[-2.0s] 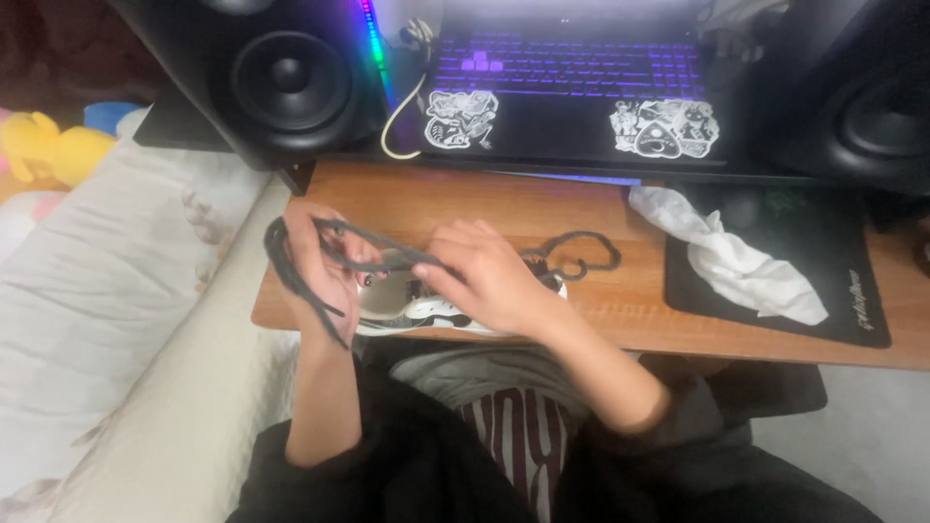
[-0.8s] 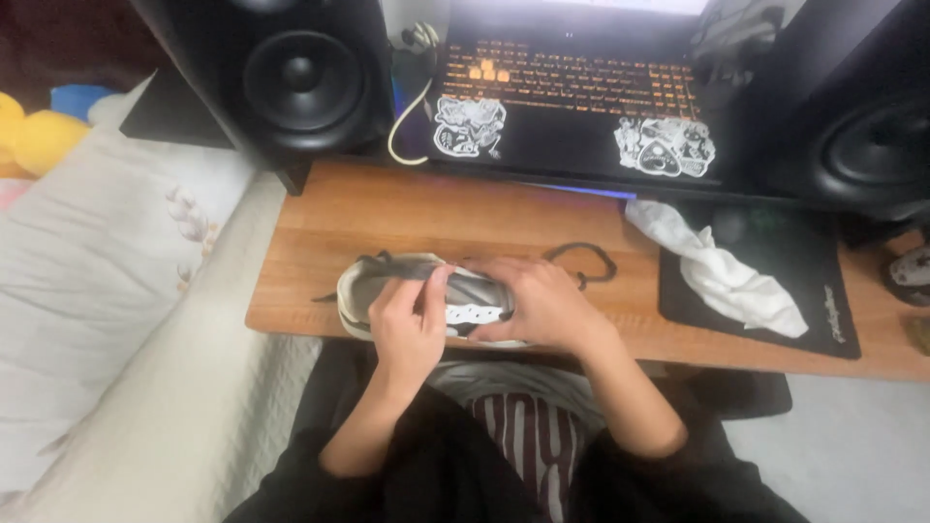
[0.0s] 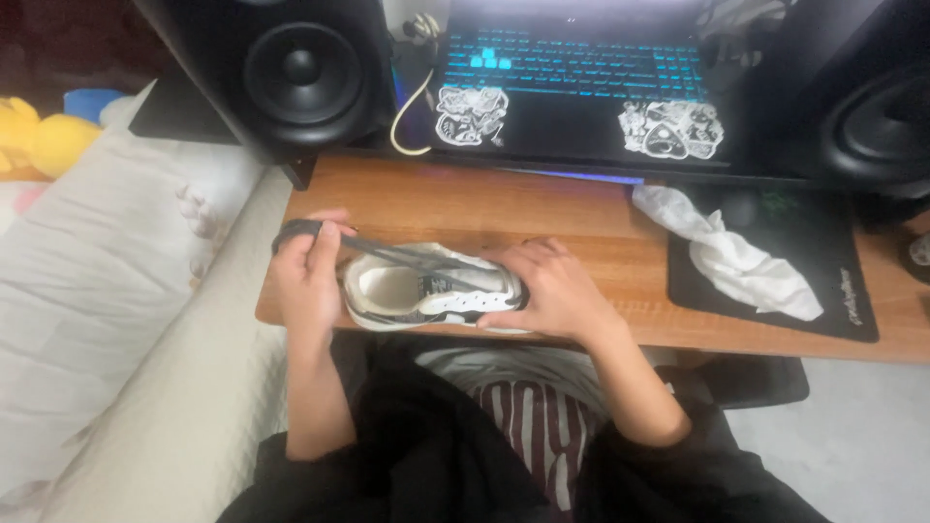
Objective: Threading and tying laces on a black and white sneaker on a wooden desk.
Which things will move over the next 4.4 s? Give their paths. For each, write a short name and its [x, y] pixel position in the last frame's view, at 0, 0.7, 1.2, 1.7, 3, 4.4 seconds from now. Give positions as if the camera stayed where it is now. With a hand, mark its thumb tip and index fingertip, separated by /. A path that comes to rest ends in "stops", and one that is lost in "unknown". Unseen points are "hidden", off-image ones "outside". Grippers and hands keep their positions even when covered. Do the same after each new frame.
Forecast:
black and white sneaker: [453, 291] [448, 288] [462, 287] [465, 288] [461, 284] [478, 288]
dark gray shoelace: [400, 256] [330, 274] [332, 275] [514, 278] [463, 264] [536, 277]
left hand: [333, 222]/[353, 235] [435, 281]/[442, 263] [447, 283]/[429, 275] [450, 267]/[444, 263] [450, 255]/[436, 257] [467, 274]/[463, 273]
right hand: [477, 330]/[483, 258] [482, 324]/[486, 254] [515, 304]/[516, 255] [527, 271]/[530, 263] [476, 328]/[485, 253] [552, 276]/[552, 270]

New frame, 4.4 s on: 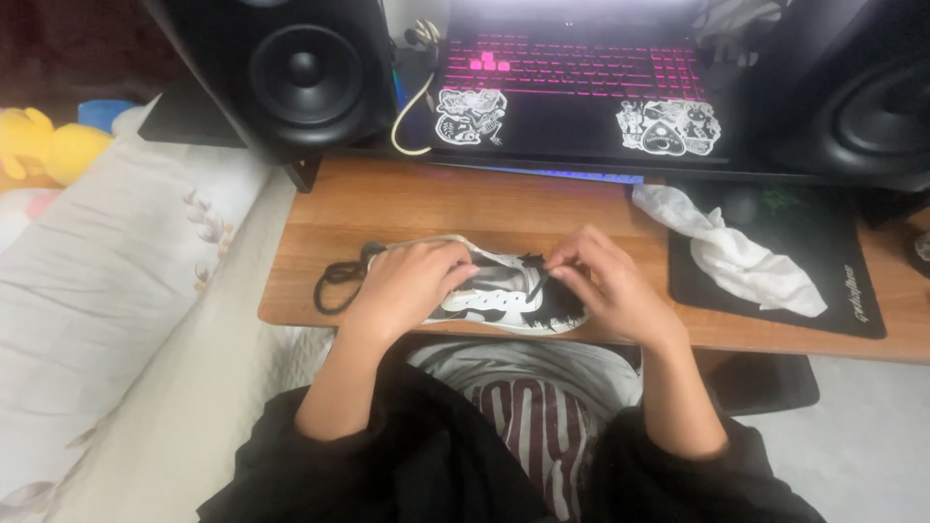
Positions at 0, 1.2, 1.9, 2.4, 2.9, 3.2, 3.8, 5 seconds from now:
black and white sneaker: [480, 286] [473, 286] [464, 261] [481, 266] stops
dark gray shoelace: [536, 276] [457, 271] [426, 226] [472, 228] [524, 264] stops
left hand: [469, 272]/[465, 272] [427, 242]/[410, 259] [421, 201]/[396, 199] [413, 246]/[415, 237] [304, 293]/[288, 265] [349, 280]/[324, 300] [437, 296]/[433, 279] [489, 251]/[497, 247]
right hand: [552, 274]/[552, 268] [484, 334]/[491, 253] [460, 291]/[483, 225] [627, 208]/[606, 240] [703, 235]/[713, 243] [663, 217]/[696, 197] [604, 255]/[590, 222] [543, 236]/[523, 221]

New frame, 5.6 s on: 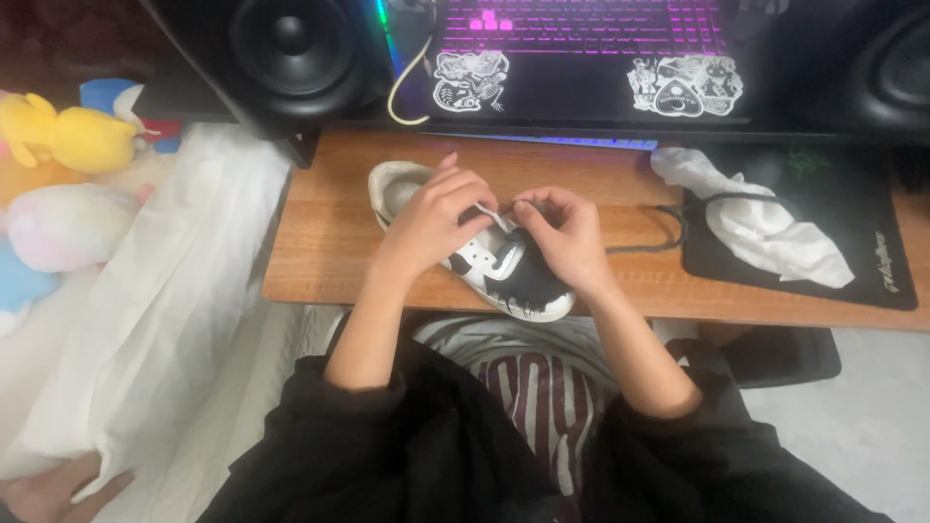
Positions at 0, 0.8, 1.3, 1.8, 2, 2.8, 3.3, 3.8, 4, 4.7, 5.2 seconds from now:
black and white sneaker: [475, 244] [477, 244] [475, 245] [494, 244] [494, 243] [493, 245] [489, 235] stops
dark gray shoelace: [516, 232] [511, 237] [508, 234] [525, 238] [530, 241] [523, 238] [531, 241] [542, 233] stops
left hand: [492, 221]/[490, 209] [484, 224]/[462, 198] [495, 226]/[483, 215] [508, 225]/[501, 216] [509, 224]/[500, 217] [512, 232]/[500, 225] [492, 223]/[485, 236] [456, 182]/[479, 195] [421, 176]/[435, 200] [505, 213]/[491, 210] [506, 214]/[495, 216]
right hand: [514, 205]/[511, 200] [513, 209]/[512, 203] [519, 211]/[518, 207] [536, 210]/[533, 209] [535, 209]/[531, 208] [521, 225]/[519, 216] [761, 183]/[698, 202] [738, 210]/[729, 144] [690, 198]/[696, 152] [654, 219]/[644, 174] [614, 225]/[602, 197]

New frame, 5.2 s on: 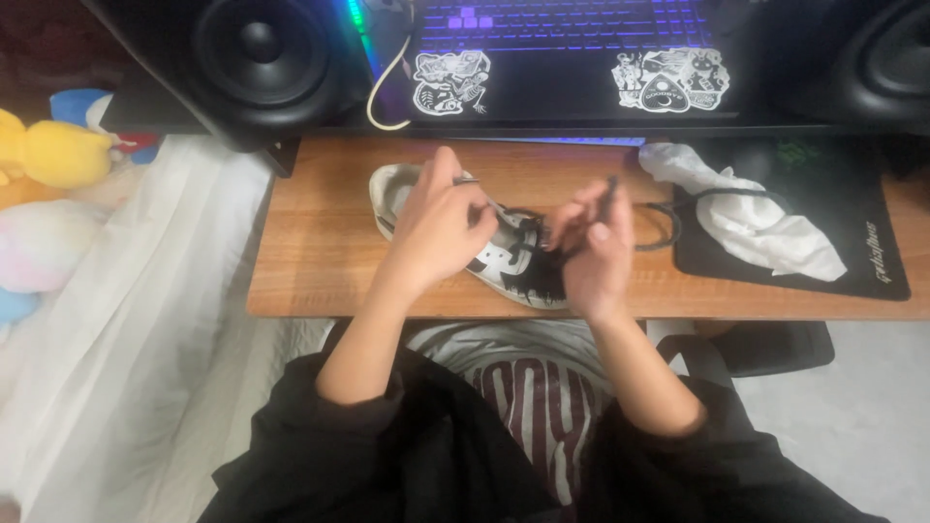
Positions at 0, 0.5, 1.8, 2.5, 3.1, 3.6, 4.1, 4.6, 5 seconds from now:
black and white sneaker: [482, 243] [482, 243] [482, 243] [482, 243] [482, 243] [482, 243] [460, 240] [470, 246] [470, 246]
dark gray shoelace: [526, 232] [518, 229] [510, 227] [505, 238] [513, 237] [490, 233] [495, 235] [499, 238] [503, 240]
left hand: [490, 217]/[479, 219] [395, 188]/[395, 211] [378, 197]/[361, 198] [321, 173]/[294, 189] [418, 150]/[416, 135] [587, 310]/[598, 273] [578, 336]/[564, 324] [486, 273]/[481, 230] [482, 265]/[481, 259]
right hand: [599, 225]/[586, 196] [569, 196]/[563, 181] [528, 205]/[515, 215] [579, 202]/[579, 195] [646, 209]/[654, 206] [648, 271]/[614, 260] unknown

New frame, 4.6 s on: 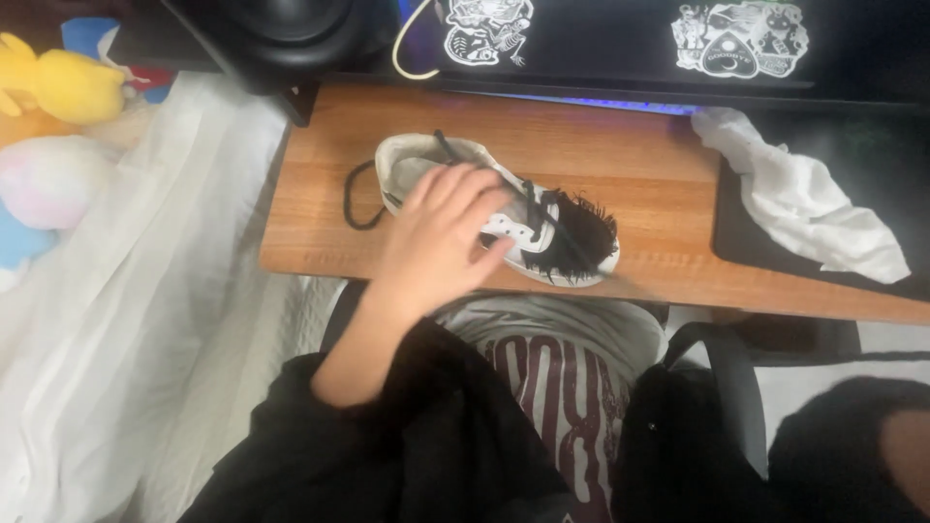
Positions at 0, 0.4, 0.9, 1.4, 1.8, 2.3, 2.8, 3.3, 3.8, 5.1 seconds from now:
dark gray shoelace: [537, 205] [540, 207] [523, 196] [502, 192] [509, 197] [527, 238] [533, 208] [522, 236] [536, 211] [529, 212]
left hand: [515, 241]/[514, 194] [512, 232]/[511, 226] [500, 238]/[503, 225] [490, 253]/[504, 228] [509, 251]/[510, 223] [517, 244]/[497, 227] [516, 250]/[486, 233] [512, 235]/[483, 226] [518, 243]/[481, 225] [517, 241]/[482, 222]

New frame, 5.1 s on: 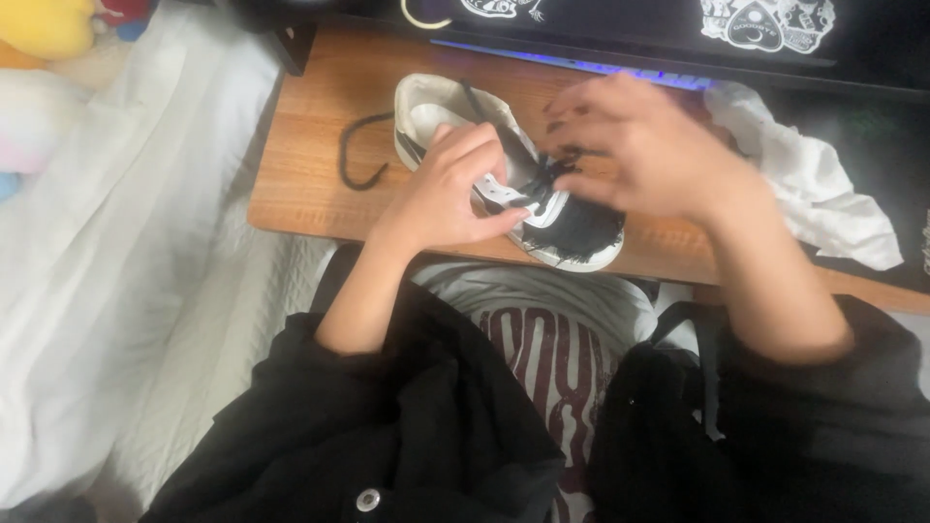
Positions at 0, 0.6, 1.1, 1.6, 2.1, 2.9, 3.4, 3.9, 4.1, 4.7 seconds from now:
dark gray shoelace: [541, 180] [522, 194] [514, 206] [537, 198] [532, 205] stops
left hand: [526, 211]/[492, 189] [488, 216]/[466, 181] [490, 171]/[469, 174] [526, 154]/[508, 161] [523, 152]/[502, 178] [519, 161]/[509, 168] [521, 159]/[510, 167] [517, 176]/[510, 164] stops
right hand: [559, 187]/[546, 144] [537, 210]/[543, 181] [561, 222]/[567, 219] outside [798, 180]/[734, 137] [581, 129]/[574, 125] [538, 163]/[543, 144] [549, 166]/[549, 160] [548, 160]/[551, 166] [521, 167]/[529, 136]

